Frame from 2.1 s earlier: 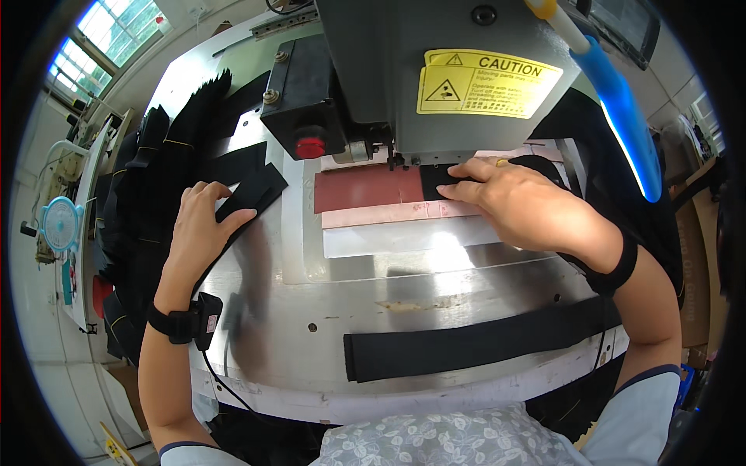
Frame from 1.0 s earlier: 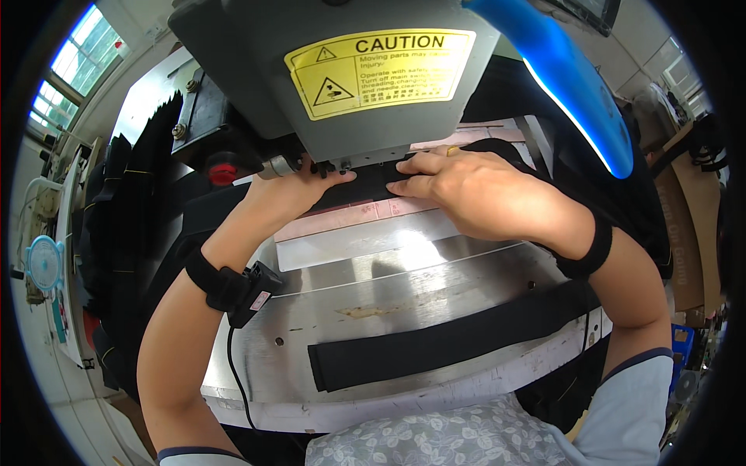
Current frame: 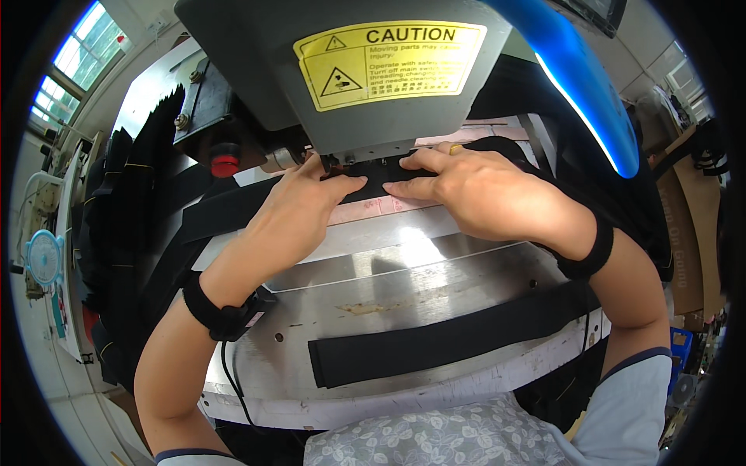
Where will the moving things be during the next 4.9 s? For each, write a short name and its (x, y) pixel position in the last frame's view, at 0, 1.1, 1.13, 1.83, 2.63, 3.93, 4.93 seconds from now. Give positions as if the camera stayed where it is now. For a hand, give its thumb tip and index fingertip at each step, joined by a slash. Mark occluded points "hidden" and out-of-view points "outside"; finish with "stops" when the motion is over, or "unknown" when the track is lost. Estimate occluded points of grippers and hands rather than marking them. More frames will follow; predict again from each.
black fabric strip: (217, 212) (215, 204) (214, 204) (269, 203) hidden hidden hidden
black fabric strip: (504, 148) (505, 134) (505, 135) (465, 174) (442, 118) hidden hidden
black fabric strip: (466, 334) (466, 334) (466, 334) (466, 334) (466, 334) (464, 339) (504, 170)
left hand: (327, 200)/(356, 183) (311, 193)/(356, 165) (311, 196)/(358, 166) (299, 213)/(264, 180) (283, 146)/(273, 133) (342, 405)/(331, 362) (359, 221)/(351, 195)
right hand: (452, 203)/(397, 184) (446, 172)/(411, 170) (446, 174)/(410, 173) (456, 156)/(468, 139) (446, 106)/(451, 92) (439, 359)/(433, 329) (426, 170)/(439, 168)

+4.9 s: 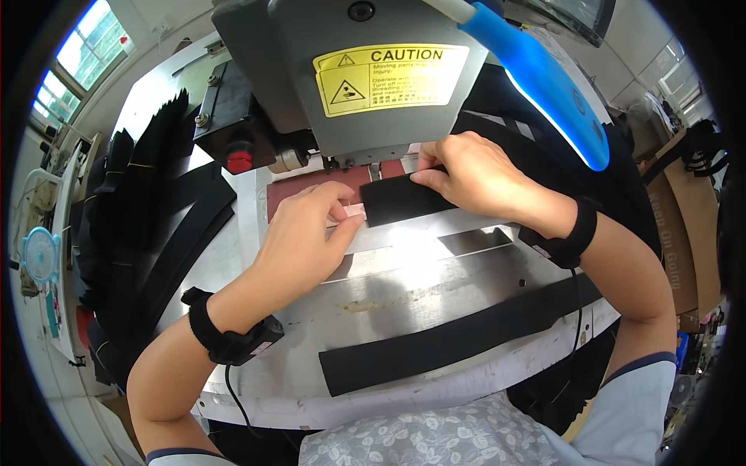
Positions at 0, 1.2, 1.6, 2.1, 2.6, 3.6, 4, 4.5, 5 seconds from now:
black fabric strip: (495, 177) (499, 163) (497, 158) (496, 158) (503, 160) (500, 160) (501, 159) (504, 164) (497, 140)
black fabric strip: (181, 250) (181, 250) (181, 250) (173, 242) (209, 205) (222, 212) (219, 214) (222, 223) (221, 198)
left hand: (356, 224)/(349, 199) (368, 225)/(370, 183) (290, 201)/(263, 170) (192, 210)/(176, 197) (339, 192)/(310, 172) (343, 189)/(342, 177) (312, 208)/(351, 187) (317, 222)/(363, 201) (307, 198)/(349, 165)
right hand: (420, 176)/(432, 175) (423, 184)/(410, 165) (431, 213)/(404, 187) (425, 214)/(396, 189) (422, 208)/(397, 189) (446, 217)/(392, 191) (443, 216)/(392, 192) (452, 228)/(401, 203) (433, 179)/(406, 170)

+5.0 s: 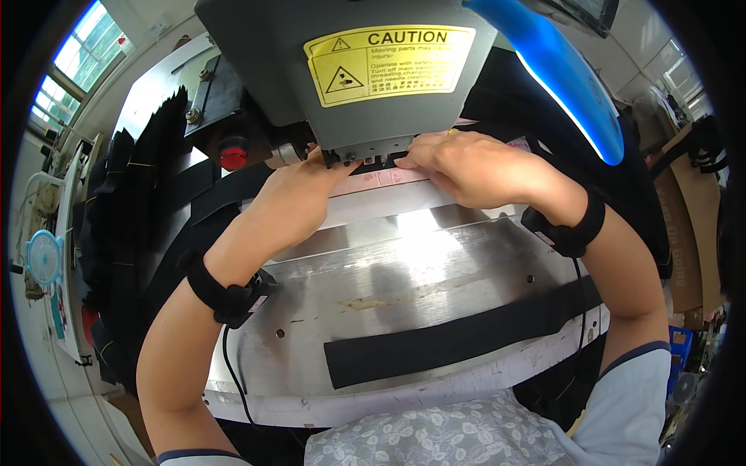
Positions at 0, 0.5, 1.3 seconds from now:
black fabric strip: (504, 133) (506, 154) (484, 164)
black fabric strip: (221, 196) (224, 217) (262, 195)
left hand: (310, 193)/(353, 159) (316, 214)/(357, 190) (293, 201)/(262, 174)
right hand: (439, 172)/(411, 163) (457, 215)/(409, 193) (435, 179)/(464, 151)

